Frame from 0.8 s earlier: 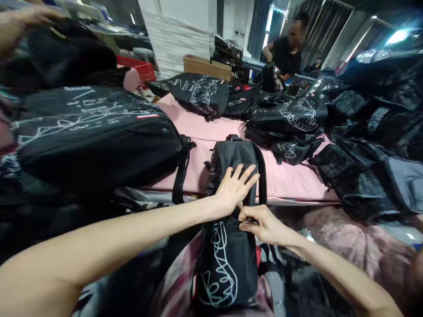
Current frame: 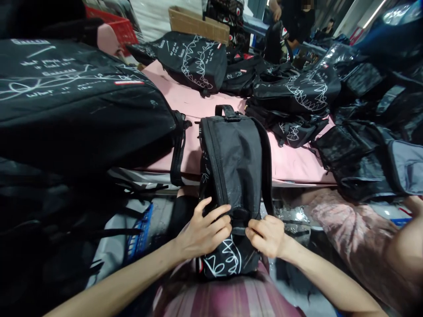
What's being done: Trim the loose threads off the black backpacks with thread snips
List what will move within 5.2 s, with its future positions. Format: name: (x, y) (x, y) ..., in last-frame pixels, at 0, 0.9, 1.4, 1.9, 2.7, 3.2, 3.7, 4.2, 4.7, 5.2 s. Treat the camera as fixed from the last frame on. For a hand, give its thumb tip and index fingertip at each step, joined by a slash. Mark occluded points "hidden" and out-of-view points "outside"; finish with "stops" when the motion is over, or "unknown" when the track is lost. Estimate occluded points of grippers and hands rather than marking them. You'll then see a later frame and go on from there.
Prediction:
black backpack with white scribble print: (233, 194) (236, 200) (274, 175) (282, 135) (277, 130) (277, 132) (275, 132) (274, 130) (270, 127) (269, 130)
small metal thread snips: (254, 232) (254, 203) (307, 253) (332, 116) (325, 103) (317, 102) (312, 106) (306, 92) (290, 80) (340, 75)
right hand: (251, 234)/(247, 236) (257, 203)/(250, 200) (282, 226)/(278, 227) (323, 114)/(326, 96) (306, 115)/(302, 107) (319, 107)/(318, 92) (307, 108)/(310, 105) (315, 91)/(314, 86) (300, 77)/(293, 82) (350, 71)/(340, 71)

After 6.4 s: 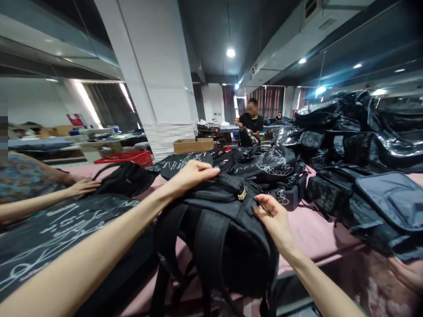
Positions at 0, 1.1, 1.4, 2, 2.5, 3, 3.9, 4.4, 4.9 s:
black backpack with white scribble print: (218, 242) (243, 247) (246, 246) (240, 249) (223, 246) (215, 276) (227, 269) (230, 257) (229, 266)
small metal thread snips: (263, 208) (269, 210) (269, 212) (280, 208) (275, 225) (216, 254) (301, 214) (295, 215) (282, 184)
left hand: (219, 170)/(206, 178) (257, 201)/(252, 209) (259, 205)/(254, 214) (258, 233)/(259, 235) (184, 214)/(186, 198) (222, 270)/(195, 235) (188, 260)/(188, 248) (275, 256)/(260, 224) (260, 254)/(250, 212)
right hand: (256, 206)/(256, 199) (272, 214)/(268, 213) (272, 214)/(269, 214) (276, 205)/(273, 207) (260, 222)/(262, 213) (223, 229)/(203, 223) (307, 215)/(294, 211) (298, 215)/(286, 213) (263, 188)/(259, 190)

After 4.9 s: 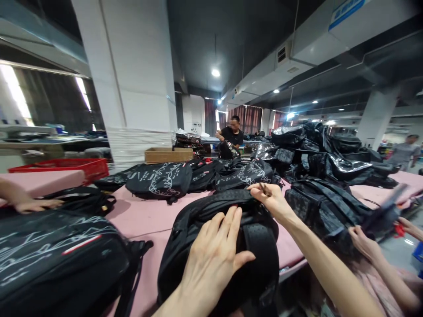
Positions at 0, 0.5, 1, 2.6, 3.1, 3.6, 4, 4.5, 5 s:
black backpack with white scribble print: (221, 260) (223, 266) (223, 267) (217, 261) (210, 269) outside outside (197, 315) outside
small metal thread snips: (264, 188) (225, 202) (219, 187) hidden (260, 220) (267, 230) (238, 240) (226, 230) (182, 265)
left hand: (246, 248)/(239, 212) (258, 282)/(242, 225) (195, 201)/(198, 204) (241, 206)/(236, 219) unknown
right hand: (249, 192)/(246, 194) (221, 208)/(216, 206) (212, 192)/(224, 199) unknown

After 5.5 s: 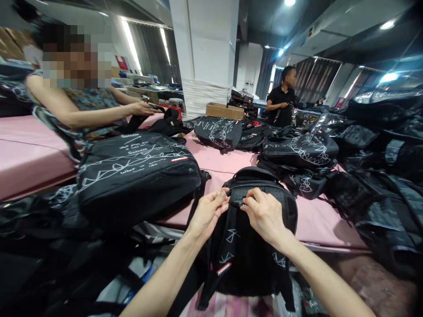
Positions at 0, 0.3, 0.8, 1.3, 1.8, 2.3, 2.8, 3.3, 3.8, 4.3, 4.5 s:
black backpack with white scribble print: (251, 238) (250, 238) (254, 228) (279, 222) (240, 238) (239, 239) (236, 241) stops
small metal thread snips: (243, 203) (248, 201) (294, 229) (340, 189) (274, 218) (267, 222) (264, 210) (254, 225) (253, 222) (252, 220) (252, 218)
left hand: (229, 192)/(229, 190) (218, 183)/(224, 192) (239, 216)/(236, 210) (258, 140)/(270, 150) (237, 205)/(243, 214) (235, 214)/(238, 220) (235, 215)/(238, 222) (241, 215)/(243, 220) stops
right hand: (244, 205)/(246, 205) (252, 201)/(252, 198) (278, 226)/(276, 217) (324, 182)/(310, 178) (268, 217)/(271, 222) (268, 224)/(263, 216) (260, 208)/(257, 210) (256, 225)/(256, 222) (256, 223)/(255, 222) (255, 222)/(254, 221) (255, 219)/(254, 219)

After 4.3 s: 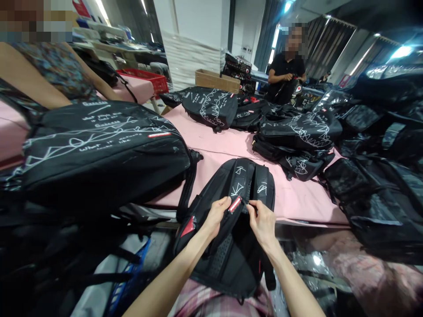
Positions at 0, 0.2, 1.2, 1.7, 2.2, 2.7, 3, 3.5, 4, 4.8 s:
black backpack with white scribble print: (228, 227) (228, 227) (224, 227) (223, 229) (223, 233) (222, 229) (221, 228) (221, 229) stops
small metal thread snips: (247, 203) (246, 201) (236, 185) (230, 188) (227, 195) (245, 188) (239, 188) (240, 188) (241, 189) (235, 191)
left hand: (233, 199)/(235, 204) (233, 199)/(235, 206) (215, 196)/(207, 201) (218, 194)/(212, 201) (224, 195)/(217, 205) (219, 213)/(225, 197) (214, 211)/(223, 197) (213, 211)/(223, 197) (211, 213)/(222, 199) (213, 213)/(222, 201)
right hand: (249, 206)/(248, 204) (250, 202)/(249, 202) (233, 189)/(231, 187) (228, 194)/(226, 190) (225, 203)/(222, 200) (246, 192)/(243, 186) (241, 189)/(239, 186) (242, 189)/(239, 186) (243, 188)/(240, 186) (237, 190)/(235, 189)

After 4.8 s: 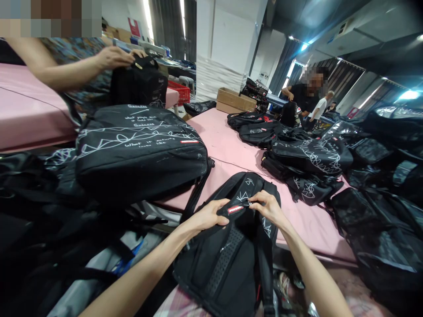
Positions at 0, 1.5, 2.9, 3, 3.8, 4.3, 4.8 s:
black backpack with white scribble print: (230, 245) (232, 247) (233, 245) (233, 247) (236, 238) (250, 211) (253, 204)
small metal thread snips: (248, 204) (261, 213) (260, 215) (259, 216) (299, 233) (293, 192) (288, 192)
left hand: (226, 224)/(235, 213) (244, 221)/(249, 204) (251, 219)/(254, 205) (251, 221)/(254, 206) (211, 207)/(207, 203) (264, 167)/(264, 166) (285, 178)/(281, 181)
right hand: (249, 204)/(248, 203) (261, 213)/(261, 208) (264, 218)/(260, 211) (263, 218)/(259, 211) (287, 232)/(289, 228) (284, 190)/(285, 196) (280, 192)/(280, 193)

